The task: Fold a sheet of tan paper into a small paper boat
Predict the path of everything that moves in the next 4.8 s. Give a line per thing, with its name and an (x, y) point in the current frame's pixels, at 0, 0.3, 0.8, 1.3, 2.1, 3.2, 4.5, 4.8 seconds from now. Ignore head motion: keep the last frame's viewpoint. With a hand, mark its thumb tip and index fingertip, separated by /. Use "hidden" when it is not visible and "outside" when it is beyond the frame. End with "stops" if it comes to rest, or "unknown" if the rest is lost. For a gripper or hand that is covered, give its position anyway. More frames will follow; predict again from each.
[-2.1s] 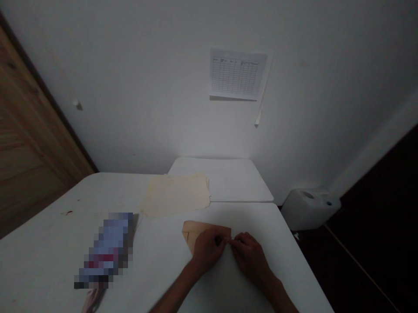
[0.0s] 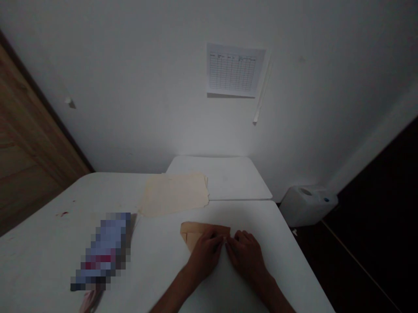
folded tan paper: (197, 232) (209, 241) (206, 246) (207, 250) stops
left hand: (222, 242)/(228, 243) (201, 240)/(211, 236) (188, 238)/(193, 228) (189, 243)/(193, 248) (202, 264)/(203, 240) (190, 259)/(195, 247) (188, 244)/(189, 242) (187, 242)/(188, 240)
right hand: (230, 243)/(228, 243) (228, 237)/(229, 240) (228, 233)/(223, 232) (229, 237)/(223, 239) (225, 244)/(224, 247) (234, 253)/(225, 236) (226, 240)/(223, 234) (226, 236)/(224, 238)

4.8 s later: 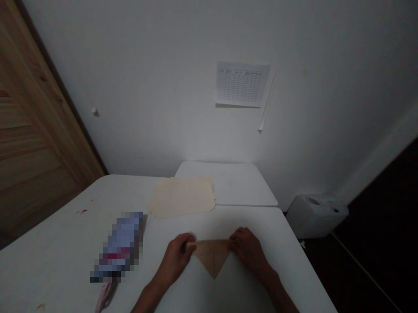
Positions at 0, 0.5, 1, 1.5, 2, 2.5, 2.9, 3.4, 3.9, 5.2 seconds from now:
folded tan paper: (213, 255) (217, 230) (217, 237) (216, 238) (212, 238) (212, 238) (212, 237) (216, 233) (211, 235) (225, 230)
left hand: (195, 244)/(195, 242) (197, 236)/(200, 238) (197, 251)/(204, 250) (204, 243)/(204, 247) (197, 244)/(197, 234) (198, 246)/(201, 252) (193, 256)/(204, 252) (199, 266)/(205, 256) (191, 268)/(204, 256) (224, 236)/(225, 236)
right hand: (233, 240)/(230, 242) (238, 232)/(236, 236) (241, 246)/(235, 248) (227, 242)/(226, 246) (217, 248)/(209, 243) (211, 245)/(210, 246) (212, 245)/(209, 248) (209, 251)/(198, 246) (210, 247)/(206, 239) (234, 230)/(230, 220)

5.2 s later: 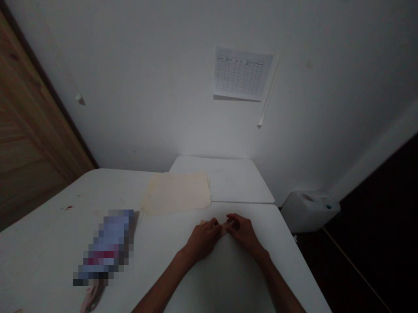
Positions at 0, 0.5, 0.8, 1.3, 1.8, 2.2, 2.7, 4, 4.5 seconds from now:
folded tan paper: (221, 228) (222, 227) (222, 228) (225, 229) (226, 230) (226, 230) (215, 228) (216, 224) (215, 221)
left hand: (219, 233)/(220, 233) (221, 229)/(221, 229) (223, 230)/(224, 226) (226, 231)/(224, 232) (224, 233)/(227, 232) (222, 233)/(225, 233) (207, 232)/(208, 231) (200, 242)/(206, 240) (204, 242)/(209, 237)
right hand: (229, 227)/(226, 217) (230, 227)/(226, 216) (230, 227)/(226, 221) (232, 226)/(229, 219) (234, 235)/(228, 230) (232, 229)/(230, 229) (231, 229)/(227, 226) (220, 231)/(223, 219) (219, 231)/(220, 220)

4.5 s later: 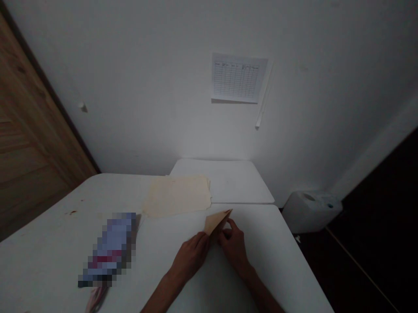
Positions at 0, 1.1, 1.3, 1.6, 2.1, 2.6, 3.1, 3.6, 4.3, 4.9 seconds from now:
folded tan paper: (216, 223) (211, 236) (211, 236) (211, 238) (213, 242) (214, 239) (215, 239) (207, 245) (208, 263) (207, 265)
left hand: (205, 244)/(210, 239) (199, 235)/(207, 226) (201, 231)/(205, 224) (205, 226)/(206, 230) (204, 235)/(213, 219) (207, 258)/(217, 236) (209, 256)/(218, 238) (204, 224)/(206, 223) (207, 235)/(207, 238) (206, 235)/(206, 240)
right hand: (220, 232)/(221, 221) (225, 231)/(218, 227) (224, 232)/(218, 229) (222, 233)/(217, 230) (225, 234)/(219, 231) (228, 237)/(221, 233) (222, 232)/(222, 233) (218, 233)/(218, 236) (214, 243)/(214, 245) (214, 245)/(213, 247)

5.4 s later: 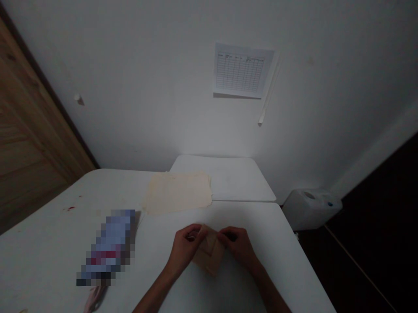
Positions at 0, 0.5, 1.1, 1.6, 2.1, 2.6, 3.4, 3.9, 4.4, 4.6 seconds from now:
folded tan paper: (209, 251) (206, 255) (218, 237) (218, 237) (218, 239) (219, 241) (215, 238) (216, 242) (212, 240) (212, 240)
left hand: (207, 231)/(208, 231) (204, 229)/(204, 234) (214, 250)/(220, 240) (215, 252)/(221, 247) (214, 252)/(220, 238) (214, 253)/(220, 230) (212, 251)/(214, 246) (210, 250)/(217, 231) (206, 255)/(210, 238) (207, 254)/(211, 239)
right hand: (218, 236)/(217, 239) (217, 239)/(217, 243) (224, 228)/(223, 233) (226, 230)/(224, 232) (226, 234)/(218, 234) (227, 237)/(219, 229) (221, 232)/(219, 231) (216, 236)/(210, 222) stops

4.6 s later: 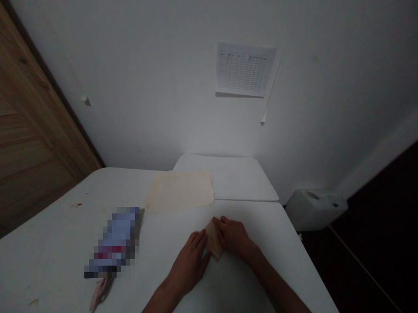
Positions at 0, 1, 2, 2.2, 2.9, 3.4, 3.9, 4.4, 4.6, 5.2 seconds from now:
left hand: (209, 252)/(213, 237) (212, 251)/(212, 241) (214, 258)/(213, 241) (216, 256)/(215, 244) (204, 252)/(214, 245) (203, 246)/(208, 247) (203, 247)/(204, 250) (205, 235)/(204, 242) stops
right hand: (219, 232)/(213, 219) (217, 248)/(213, 222) (228, 248)/(223, 235) (227, 246)/(223, 237) (227, 245)/(222, 240) (231, 242)/(227, 241) (233, 242)/(231, 244) (233, 237)/(231, 232) (232, 236)/(231, 232) (231, 236)/(228, 238)

